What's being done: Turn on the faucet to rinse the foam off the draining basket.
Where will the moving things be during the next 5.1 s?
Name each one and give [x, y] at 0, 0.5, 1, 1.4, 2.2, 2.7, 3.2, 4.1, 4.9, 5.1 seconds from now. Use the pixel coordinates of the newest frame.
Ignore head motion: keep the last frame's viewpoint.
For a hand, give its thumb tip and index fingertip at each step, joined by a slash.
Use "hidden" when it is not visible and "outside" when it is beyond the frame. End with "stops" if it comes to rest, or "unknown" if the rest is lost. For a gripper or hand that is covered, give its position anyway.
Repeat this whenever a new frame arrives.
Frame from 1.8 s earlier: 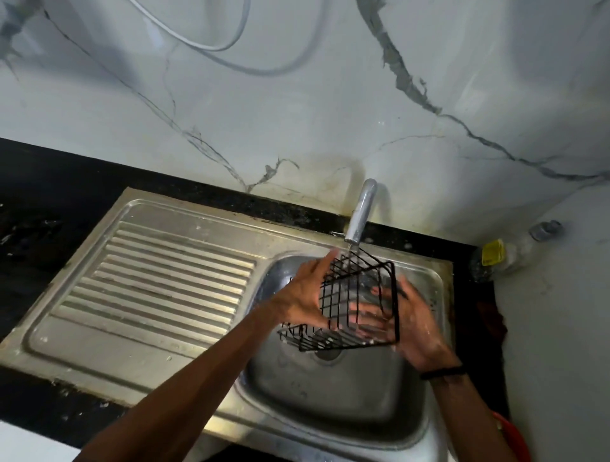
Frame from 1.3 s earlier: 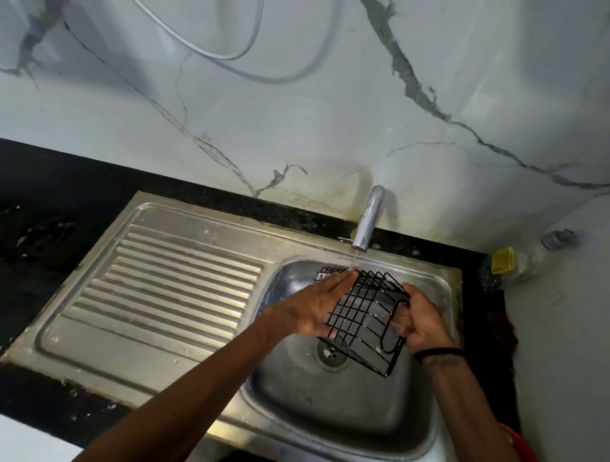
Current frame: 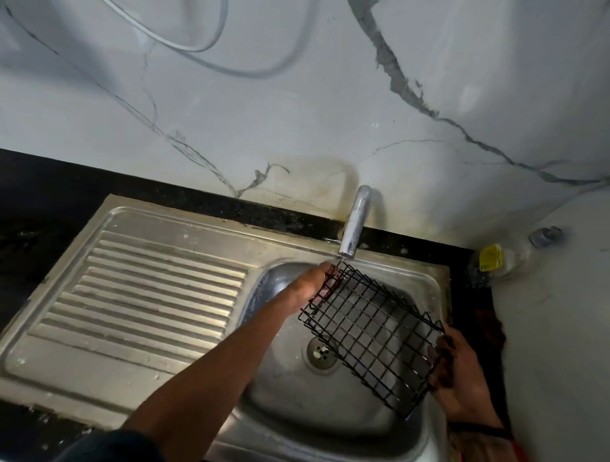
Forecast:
black wire draining basket: [372, 335] [366, 354] [369, 356] [355, 345] [332, 320] [324, 320] [319, 333] [332, 331] [360, 326] [364, 314]
left hand: [331, 259]/[331, 268] [343, 265]/[349, 283] [343, 252]/[347, 250] [372, 243]/[354, 270] [287, 280]/[301, 295] [282, 296]/[279, 332] [332, 329]/[303, 363] [275, 306]/[273, 312] [320, 297]/[323, 291] [325, 288]/[327, 280]
right hand: [438, 322]/[446, 344] [410, 369]/[411, 374] [423, 371]/[416, 388] [404, 357]/[401, 367] [376, 261]/[369, 270] [319, 264]/[340, 256] [327, 271]/[320, 281] [384, 296]/[377, 288] [407, 283]/[418, 286] [413, 278]/[428, 280]

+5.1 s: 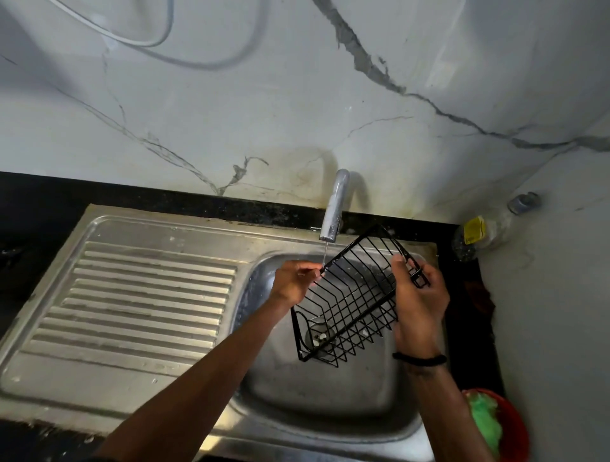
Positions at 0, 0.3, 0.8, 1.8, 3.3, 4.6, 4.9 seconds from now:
black wire draining basket: [355, 297] [351, 292] [332, 318] [319, 304] [282, 289] [274, 297] [278, 312]
left hand: [315, 276]/[316, 268] [311, 268]/[312, 260] [329, 253]/[329, 248] [314, 272]/[319, 226] [287, 305]/[238, 262] [284, 297]/[224, 268] [285, 307]/[225, 282]
right hand: [397, 256]/[412, 257] [390, 253]/[405, 256] [366, 281]/[379, 275] [322, 251]/[323, 233] [335, 217]/[321, 226] [339, 252]/[327, 263] [339, 255]/[330, 258]

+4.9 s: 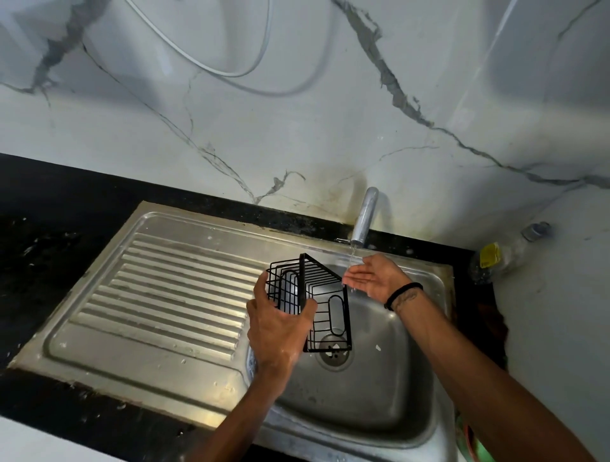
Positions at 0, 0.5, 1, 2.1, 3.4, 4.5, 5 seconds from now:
black wire draining basket: [309, 303] [319, 309] [347, 318] [373, 315] [364, 295] [318, 301] [309, 306]
left hand: [316, 298]/[264, 272] [309, 290]/[264, 280] [320, 290]/[300, 299] [337, 297]/[337, 306] [319, 290]/[321, 268] [313, 293]/[287, 283] [314, 300]/[277, 289]
right hand: [362, 263]/[353, 267] [361, 258]/[354, 265] [364, 259]/[356, 265] [361, 250]/[350, 262] [420, 288]/[414, 294] [340, 244]/[342, 249] [352, 243]/[347, 240]

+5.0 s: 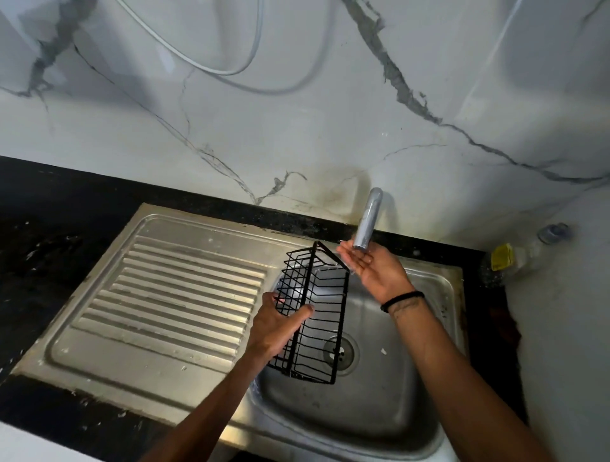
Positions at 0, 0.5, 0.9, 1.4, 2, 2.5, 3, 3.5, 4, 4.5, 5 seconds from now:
black wire draining basket: [311, 312] [310, 303] [311, 297] [311, 291] [313, 281] [319, 272] [320, 269] [325, 284] [342, 318] [343, 325] [343, 324]
left hand: [316, 307]/[278, 294] [323, 300]/[284, 293] [324, 294]/[284, 286] [326, 297]/[288, 284] [332, 302]/[289, 276] [335, 314]/[293, 278] [338, 316]/[299, 279] [337, 307]/[296, 281] [318, 307]/[319, 325] [332, 313]/[308, 311] [347, 332]/[305, 290]
right hand: [355, 247]/[350, 243] [366, 255]/[351, 263] [367, 259]/[352, 264] [362, 259]/[348, 269] [367, 264]/[353, 277] [360, 251]/[347, 262] [359, 264]/[349, 274] [363, 234]/[347, 236] [375, 247]/[364, 247] [363, 273]/[354, 277] [337, 301]/[344, 269]

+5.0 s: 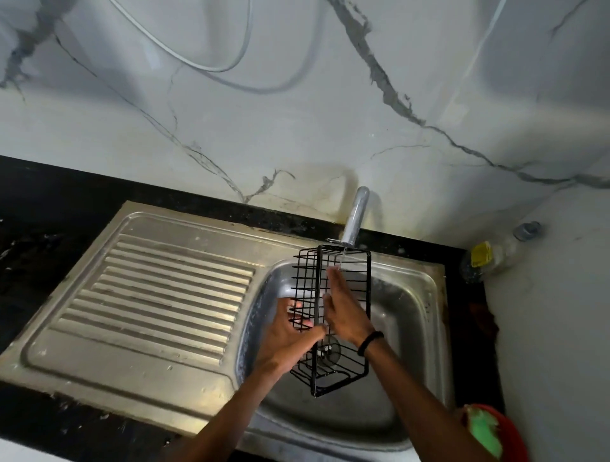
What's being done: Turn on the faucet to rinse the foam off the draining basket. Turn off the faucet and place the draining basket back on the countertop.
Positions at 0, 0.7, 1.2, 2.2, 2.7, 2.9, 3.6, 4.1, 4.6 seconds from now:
black wire draining basket: [330, 319] [302, 274] [341, 298] [327, 327] [347, 301] [375, 301] [375, 317] [379, 324] [374, 335]
left hand: [334, 326]/[293, 287] [309, 295]/[292, 289] [313, 305]/[315, 309] [348, 355]/[300, 308] [344, 248]/[330, 243] [322, 263]/[315, 268] [346, 242]/[343, 262] [316, 237]/[322, 257] [327, 236]/[328, 249]
right hand: [325, 297]/[331, 266] [346, 268]/[334, 267] [321, 251]/[311, 251] [339, 264]/[337, 262] [372, 260]/[361, 268] [426, 275]/[414, 289] [428, 334]/[393, 329] [437, 320]/[428, 331] [420, 336]/[419, 330]

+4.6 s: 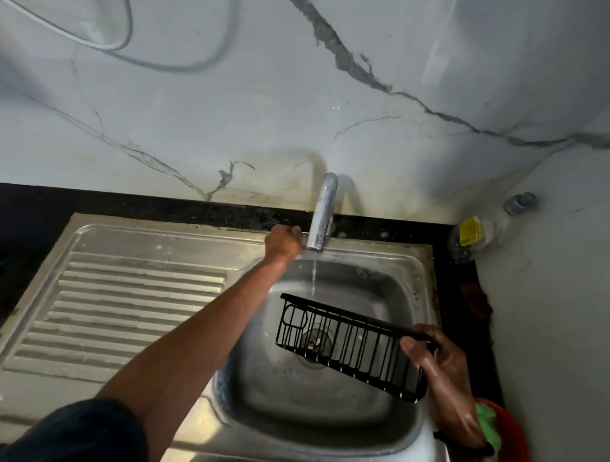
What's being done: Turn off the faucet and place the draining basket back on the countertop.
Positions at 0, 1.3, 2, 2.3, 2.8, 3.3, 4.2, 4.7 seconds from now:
black wire draining basket: [355, 347] [332, 373] [263, 376] [142, 366] outside outside outside outside
chrome faucet handle: [304, 233] [321, 227] stops
left hand: [300, 231]/[303, 245] [284, 385]/[262, 320] [218, 364]/[197, 324] [89, 374]/[82, 354] outside outside outside outside
right hand: [404, 349]/[406, 332] [414, 358]/[386, 353] [322, 361]/[321, 340] [167, 352]/[219, 312] outside outside outside outside

